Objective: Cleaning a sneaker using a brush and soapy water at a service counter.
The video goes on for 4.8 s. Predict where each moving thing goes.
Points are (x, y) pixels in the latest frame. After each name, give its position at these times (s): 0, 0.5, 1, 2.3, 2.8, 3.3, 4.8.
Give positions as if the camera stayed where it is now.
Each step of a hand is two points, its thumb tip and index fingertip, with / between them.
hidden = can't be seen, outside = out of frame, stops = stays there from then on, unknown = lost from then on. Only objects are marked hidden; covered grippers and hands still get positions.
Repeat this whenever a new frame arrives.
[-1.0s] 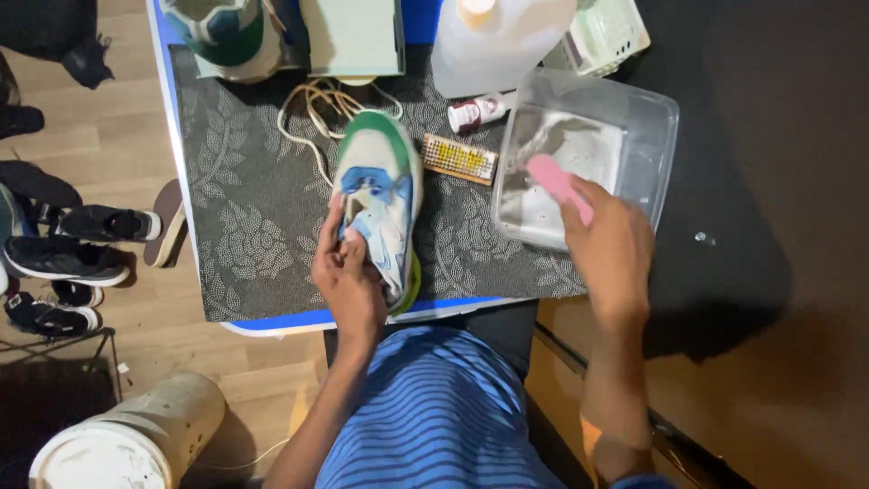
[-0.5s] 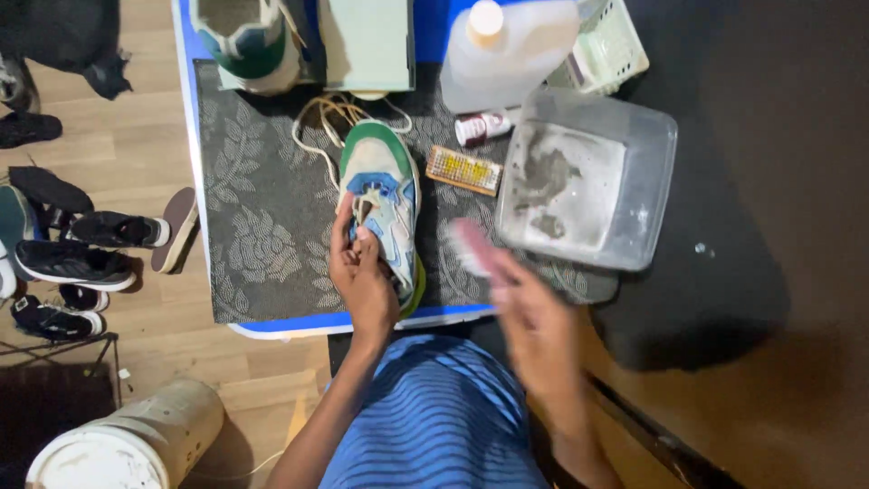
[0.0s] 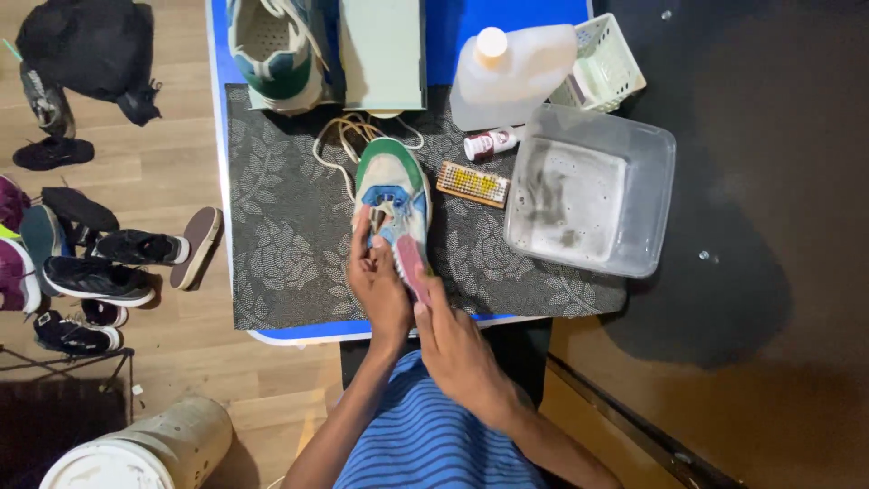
pink scrub brush: (413, 270) (417, 243) (417, 243) (426, 208) (423, 229) (412, 233) (590, 184)
left hand: (379, 237)/(364, 209) (380, 235)/(366, 206) (380, 234)/(367, 206) (374, 231)/(360, 207) (369, 232)/(356, 210) (367, 234)/(355, 212) (447, 197)/(412, 202)
right hand: (418, 307)/(412, 276) (422, 280)/(422, 247) (423, 270)/(419, 245) (432, 232)/(425, 210) (431, 253)/(421, 238) (420, 258)/(408, 244) (599, 204)/(603, 190)

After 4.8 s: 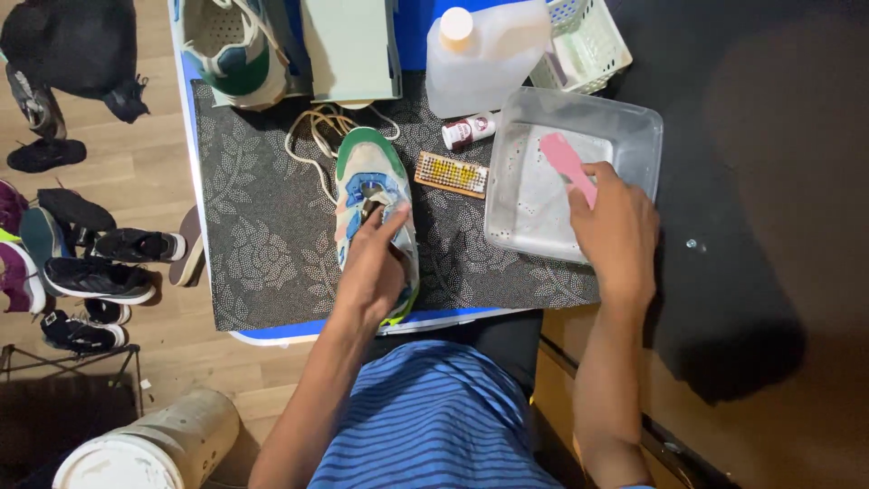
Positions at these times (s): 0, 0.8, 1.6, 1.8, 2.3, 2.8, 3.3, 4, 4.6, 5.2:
white, green and blue sneaker: (375, 217) (382, 215) (396, 212) (397, 214) (405, 241) (386, 254) (388, 251) stops
pink scrub brush: (569, 168) (589, 167) (595, 175) (615, 174) (499, 228) (433, 249) (422, 203) (419, 187) (419, 189) (431, 214)
left hand: (414, 191)/(385, 194) (373, 196)/(398, 194) (372, 216)/(392, 205) (377, 226)/(401, 212) (358, 273)/(396, 239) (380, 262)/(381, 243) (397, 230)/(396, 236) (394, 228)/(397, 229) (393, 222)/(404, 224) (394, 224)/(408, 225)
right hand: (579, 191)/(584, 174) (594, 186)/(604, 167) (605, 195)/(608, 176) (612, 204)/(624, 177) (504, 249)/(504, 227) (441, 271)/(441, 233) (430, 233)/(423, 202) (424, 218)/(424, 188) (422, 220)/(423, 195) (434, 246)/(437, 217)

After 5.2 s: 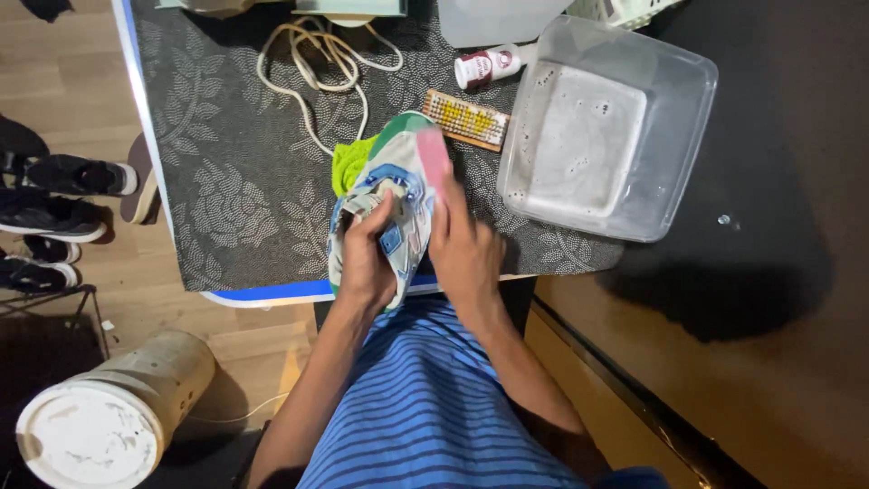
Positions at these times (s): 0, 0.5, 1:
pink scrub brush: (436, 166) (437, 223) (446, 223)
right hand: (438, 203)/(442, 169) (437, 252)/(437, 220) (449, 246)/(442, 216)

